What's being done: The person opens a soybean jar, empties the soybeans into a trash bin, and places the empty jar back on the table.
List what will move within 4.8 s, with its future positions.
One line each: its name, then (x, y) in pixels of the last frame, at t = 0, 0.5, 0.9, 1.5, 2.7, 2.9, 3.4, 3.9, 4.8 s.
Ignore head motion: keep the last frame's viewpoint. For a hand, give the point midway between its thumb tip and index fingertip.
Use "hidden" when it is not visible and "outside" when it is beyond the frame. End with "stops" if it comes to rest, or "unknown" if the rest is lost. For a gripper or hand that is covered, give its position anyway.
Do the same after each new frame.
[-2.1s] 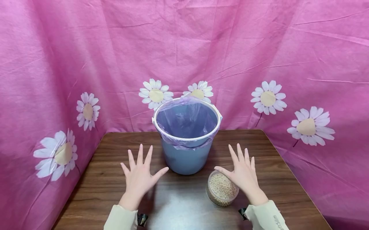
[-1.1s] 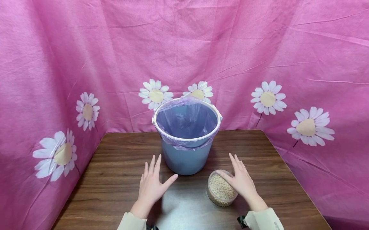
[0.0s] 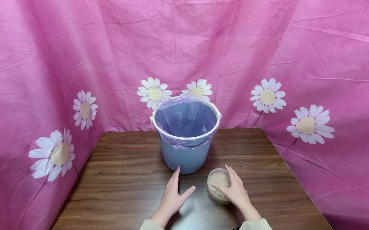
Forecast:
clear round plastic jar: (221, 188) (221, 188) (221, 188) (217, 189) (206, 188) (204, 187) (202, 185) (201, 186) (199, 185)
translucent round plastic lid: (221, 185) (221, 185) (222, 184) (219, 185) (208, 183) (206, 182) (204, 181) (202, 181) (201, 181)
yellow soybeans: (219, 188) (219, 188) (218, 186) (214, 187) (204, 186) (202, 185) (201, 184) (200, 185) (198, 186)
left hand: (190, 178) (202, 188) (203, 189) (206, 192) stops
right hand: (224, 175) (220, 180) (220, 181) (218, 182) (206, 181) (203, 180) (199, 181) (197, 182) (196, 185)

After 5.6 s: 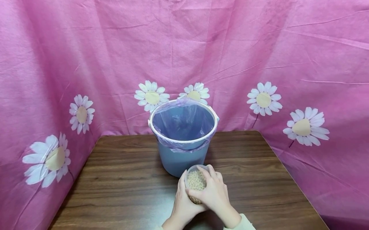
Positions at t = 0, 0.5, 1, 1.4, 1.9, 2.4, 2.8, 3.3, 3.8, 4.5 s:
clear round plastic jar: (198, 186) (196, 185) (196, 185) (197, 185) (195, 187) (191, 187) (185, 184) (172, 174) (162, 164) (151, 140)
translucent round plastic lid: (201, 181) (198, 180) (199, 181) (199, 181) (198, 183) (200, 178) (205, 177) (215, 173) (221, 173) (226, 178)
yellow soybeans: (197, 185) (195, 184) (196, 185) (197, 186) (195, 188) (190, 187) (185, 184) (172, 174) (162, 164) (150, 140)
left hand: (202, 188) (199, 188) (201, 188) (202, 188) (199, 191) (195, 189) (188, 187) (171, 177) (161, 168) (151, 140)
right hand: (195, 180) (192, 182) (193, 186) (194, 188) (195, 190) (196, 181) (202, 179) (213, 175) (219, 173) (224, 178)

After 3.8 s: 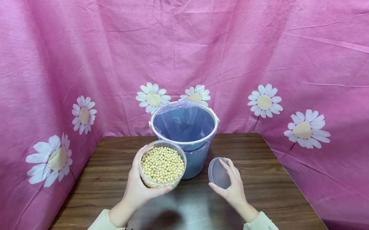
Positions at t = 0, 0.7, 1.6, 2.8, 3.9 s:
clear round plastic jar: (163, 165) (151, 141) (149, 125) (151, 115) (159, 111)
translucent round plastic lid: (220, 174) (225, 180) (224, 191) (227, 196) (227, 196)
yellow soybeans: (163, 165) (151, 141) (148, 125) (150, 117) (159, 113)
left hand: (161, 168) (151, 141) (150, 122) (152, 112) (162, 108)
right hand: (219, 174) (224, 179) (222, 192) (228, 157) (223, 115)

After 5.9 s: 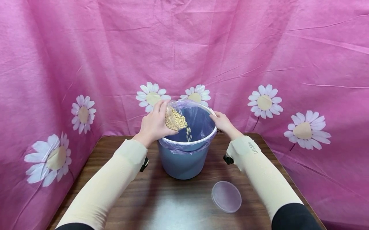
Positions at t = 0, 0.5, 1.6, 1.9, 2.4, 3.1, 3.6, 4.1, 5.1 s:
clear round plastic jar: (172, 116) (173, 117) (171, 116) (172, 116) (169, 114) (168, 110) (168, 109) stops

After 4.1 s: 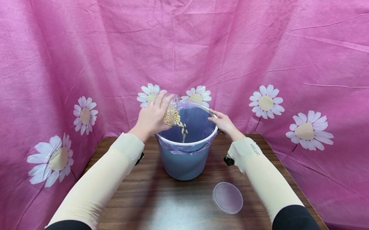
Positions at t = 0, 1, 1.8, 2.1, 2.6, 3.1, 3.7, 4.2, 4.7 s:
clear round plastic jar: (168, 110) (170, 108) (171, 108) (170, 108) (171, 108) (173, 107) (175, 107) (177, 110) (181, 115)
left hand: (174, 111) (177, 110) (177, 111) (176, 111) (174, 108) (177, 108) (179, 108) (181, 109) (186, 115)

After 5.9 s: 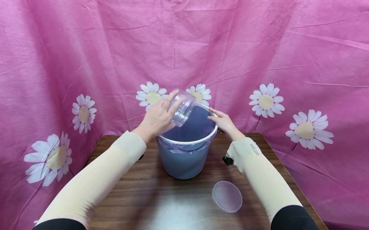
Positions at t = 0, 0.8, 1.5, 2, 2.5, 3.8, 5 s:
clear round plastic jar: (179, 108) (178, 109) (178, 115) (174, 121) (171, 127) (167, 166) (176, 186)
left hand: (182, 110) (179, 111) (177, 118) (172, 125) (169, 132) (166, 172) (176, 192)

